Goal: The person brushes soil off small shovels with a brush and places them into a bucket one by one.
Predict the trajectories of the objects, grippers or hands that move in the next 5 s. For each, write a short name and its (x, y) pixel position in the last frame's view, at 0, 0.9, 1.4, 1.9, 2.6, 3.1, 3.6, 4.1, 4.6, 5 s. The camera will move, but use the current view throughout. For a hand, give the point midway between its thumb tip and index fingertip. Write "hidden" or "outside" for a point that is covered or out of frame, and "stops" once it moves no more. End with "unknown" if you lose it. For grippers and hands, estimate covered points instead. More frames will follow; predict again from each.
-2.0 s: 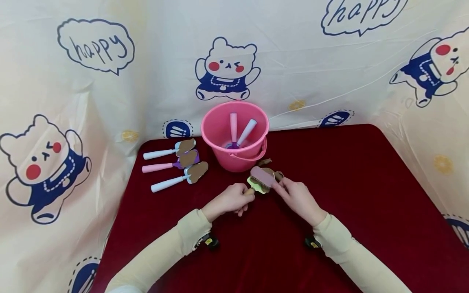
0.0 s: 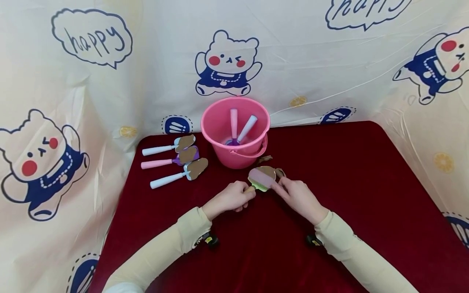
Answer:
green shovel with wooden handle: (259, 186) (258, 183) (258, 183) (258, 182) (260, 182) (260, 183) (260, 182) (259, 184) (258, 180) (256, 171)
pink scrub brush: (266, 180) (269, 177) (274, 171) (273, 173) (277, 173) (270, 178) (281, 172) (278, 176) (291, 168) (283, 179)
flat brown piece of soil: (268, 171) (269, 168) hidden hidden (271, 161) (276, 164) (287, 162) (289, 155) stops
right hand: (271, 189) (272, 188) (277, 183) (277, 184) (280, 185) (275, 189) (284, 184) (282, 187) (292, 179) (282, 190)

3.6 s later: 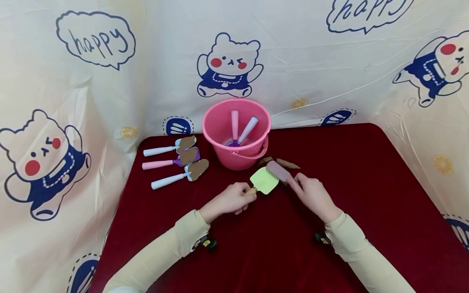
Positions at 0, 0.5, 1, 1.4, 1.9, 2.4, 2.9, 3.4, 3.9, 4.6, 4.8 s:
green shovel with wooden handle: (261, 183) (260, 185) (259, 181) (257, 172) (262, 177) (263, 175) (263, 176) (264, 177) (262, 173) (264, 175) (266, 176)
pink scrub brush: (281, 173) (278, 177) (291, 169) (283, 181) (278, 190) (281, 185) (284, 184) (288, 180) (290, 176) (286, 182) (285, 185)
left hand: (247, 199) (246, 200) (242, 197) (241, 191) (244, 194) (245, 193) (244, 194) (243, 194) (245, 192) stops
right hand: (284, 186) (282, 189) (293, 180) (283, 191) (278, 197) (279, 191) (280, 194) (281, 189) (285, 186) (280, 191) (279, 192)

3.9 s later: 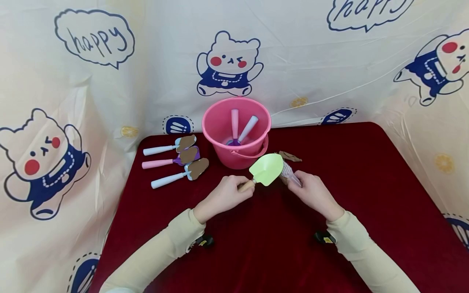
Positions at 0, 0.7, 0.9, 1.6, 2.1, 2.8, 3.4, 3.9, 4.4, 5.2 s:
green shovel with wooden handle: (262, 173) (264, 174) (266, 175) (257, 161) (240, 137) (227, 141) (230, 136) stops
light blue pointed shovel: (182, 175) (182, 175) (182, 175) (182, 175) (182, 175) (182, 175) (182, 175) (182, 175) (185, 173) (193, 178)
pink scrub brush: (290, 175) (286, 181) (285, 184) (297, 165) (296, 172) (290, 177) (289, 176) (287, 176) (287, 174) (285, 177)
left hand: (245, 191) (246, 193) (247, 194) (233, 169) (215, 139) (213, 134) (201, 133) (189, 157) (172, 173) (177, 185)
right hand: (285, 186) (280, 190) (279, 191) (293, 180) (295, 187) (292, 188) (290, 188) stops

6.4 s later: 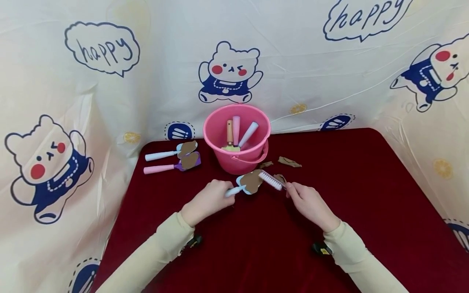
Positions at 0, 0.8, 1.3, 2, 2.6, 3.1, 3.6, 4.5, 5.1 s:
light blue pointed shovel: (240, 188) (254, 186) (253, 186) (252, 183) (252, 185) (253, 186) (255, 187) stops
pink scrub brush: (274, 182) (269, 184) (265, 184) (266, 182) (264, 183) (265, 183) (266, 183) (270, 179) (272, 178)
flat brown piece of soil: (252, 181) (270, 173) (269, 173) (268, 170) (267, 172) (267, 173) (270, 174) (270, 170) (272, 169)
left hand: (225, 198) (239, 196) stops
right hand: (280, 192) (273, 197) (269, 196) (270, 195) (269, 196) (271, 195) (271, 195) (274, 192) (276, 192)

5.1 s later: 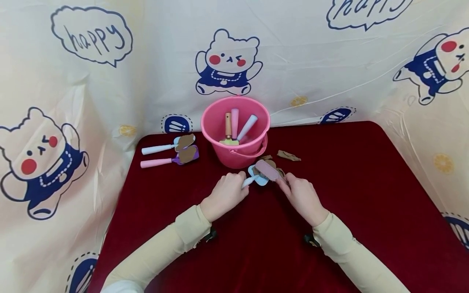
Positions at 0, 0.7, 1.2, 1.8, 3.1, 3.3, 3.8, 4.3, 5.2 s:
pink scrub brush: (270, 173) (273, 172) (274, 171) (277, 171) (271, 175) (272, 175) (283, 168) (274, 174) (279, 170)
right hand: (275, 186) (278, 186) (278, 185) (280, 185) (276, 188) (276, 188) (285, 181) (278, 187) (283, 183)

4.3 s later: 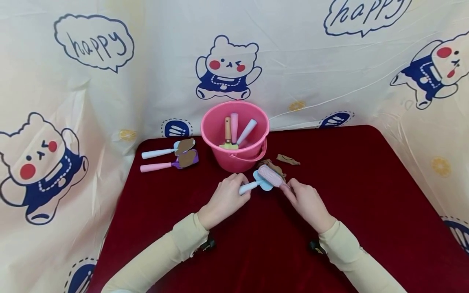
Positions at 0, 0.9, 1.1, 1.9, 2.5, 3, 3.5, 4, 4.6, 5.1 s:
pink scrub brush: (273, 178) (279, 174) (273, 177) (276, 177) (277, 180) (290, 169) (288, 182) (281, 189) (284, 189) (284, 191)
flat brown piece of soil: (274, 167) (277, 166) (277, 166) (290, 170) stops
right hand: (278, 191) (283, 187) (279, 190) (280, 191) (281, 193) (292, 185) (285, 194) (281, 198) stops

